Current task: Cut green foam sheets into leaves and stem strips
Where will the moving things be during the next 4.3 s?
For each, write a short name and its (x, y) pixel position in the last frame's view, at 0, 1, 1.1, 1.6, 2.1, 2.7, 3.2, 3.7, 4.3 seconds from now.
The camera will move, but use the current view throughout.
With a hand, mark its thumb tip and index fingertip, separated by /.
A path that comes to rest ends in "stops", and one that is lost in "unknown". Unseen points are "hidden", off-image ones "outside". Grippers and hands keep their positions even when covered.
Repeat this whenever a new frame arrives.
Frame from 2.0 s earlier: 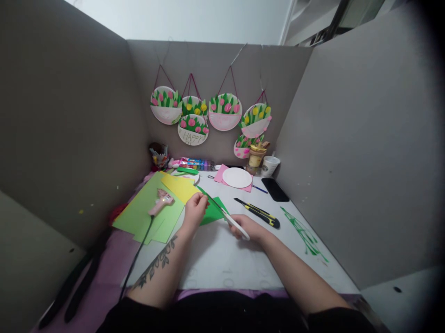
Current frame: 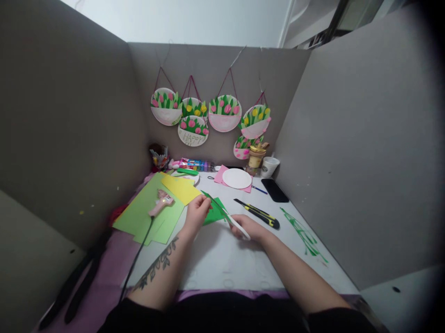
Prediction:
narrow green foam leaf strip: (211, 198) (213, 201) (213, 202) (214, 204) (213, 203) (215, 204) stops

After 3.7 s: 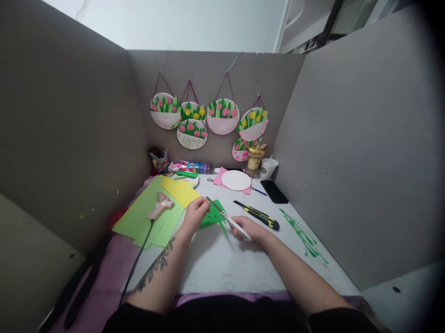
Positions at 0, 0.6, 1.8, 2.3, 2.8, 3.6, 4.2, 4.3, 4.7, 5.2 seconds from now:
white-handled scissors: (230, 220) (231, 221) (230, 206) (236, 207) stops
narrow green foam leaf strip: (214, 208) (215, 208) (220, 212) (225, 214) (225, 212) (216, 216) (222, 209) (219, 209) (213, 206) (213, 206)
left hand: (209, 203)/(208, 209) (209, 204)/(208, 209) (214, 204)/(212, 209) (224, 210)/(221, 213) (226, 213)/(219, 219) (210, 202)/(209, 208) (222, 211)/(215, 217) (220, 209)/(213, 215) (214, 204)/(208, 210) (214, 203)/(208, 212)
right hand: (235, 235)/(235, 232) (234, 235)/(234, 232) (233, 211)/(232, 214) (225, 223)/(225, 227) (225, 220)/(225, 225) (224, 226)/(227, 231) (227, 220)/(230, 225) (226, 220)/(229, 224) (229, 217)/(231, 222) (228, 215)/(227, 213)

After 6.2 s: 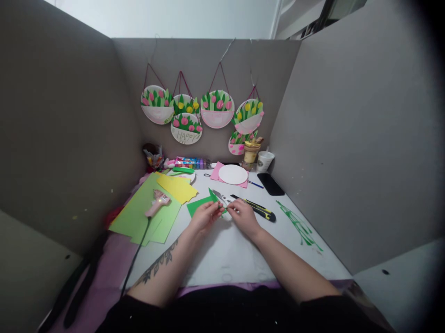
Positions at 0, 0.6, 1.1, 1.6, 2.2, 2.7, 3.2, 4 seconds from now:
narrow green foam leaf strip: (218, 199) (238, 185) (220, 205) (218, 208) (208, 203) (214, 205) (216, 201) hidden
left hand: (221, 202)/(219, 204) (216, 200)/(214, 201) (219, 205)/(219, 205) (218, 205)/(215, 201) (197, 191)/(189, 198) (205, 194)/(198, 195) (205, 195)/(199, 196) (199, 197)/(197, 198)
right hand: (229, 208)/(227, 212) (247, 197)/(247, 199) (225, 213)/(222, 208) (221, 218)/(221, 221) (223, 214)/(223, 218) (225, 212)/(227, 216) (231, 205)/(232, 207) unknown

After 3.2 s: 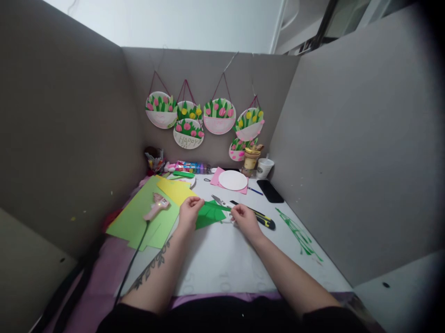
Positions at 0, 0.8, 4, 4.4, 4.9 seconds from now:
white-handled scissors: (225, 205) hidden (241, 197) (246, 203) (246, 203)
narrow green foam leaf strip: (218, 206) hidden (186, 175) stops

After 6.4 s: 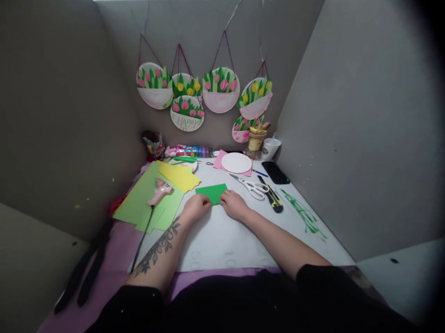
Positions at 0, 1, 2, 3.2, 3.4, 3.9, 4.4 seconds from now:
dark green foam sheet: (212, 193) (238, 171) (214, 191) stops
left hand: (208, 204)/(210, 207) (193, 185)/(196, 185) (210, 202)/(211, 204) (207, 198)/(207, 202) (207, 199)/(207, 201) (200, 201)/(208, 200) (208, 204)/(213, 204)
right hand: (223, 201)/(221, 203) (252, 176)/(248, 179) (224, 198)/(223, 201) (227, 195)/(226, 198) (227, 196)/(226, 197) (235, 196)/(229, 193) (232, 196)/(224, 195)

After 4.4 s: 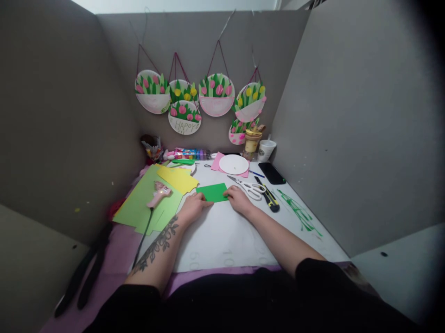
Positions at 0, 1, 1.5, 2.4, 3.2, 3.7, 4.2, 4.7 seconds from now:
left hand: (207, 204)/(211, 205) (192, 204)/(199, 206) (208, 203)/(212, 204) (208, 201)/(207, 205) (201, 202)/(200, 205) (198, 202)/(197, 203) (208, 205)/(213, 204) (209, 206)/(213, 206)
right hand: (229, 197)/(222, 196) (239, 200)/(233, 201) (227, 203)/(220, 205) (221, 200)/(221, 203) (229, 196)/(229, 198) (231, 197)/(230, 197) (233, 197)/(229, 197) (222, 206)/(214, 202)

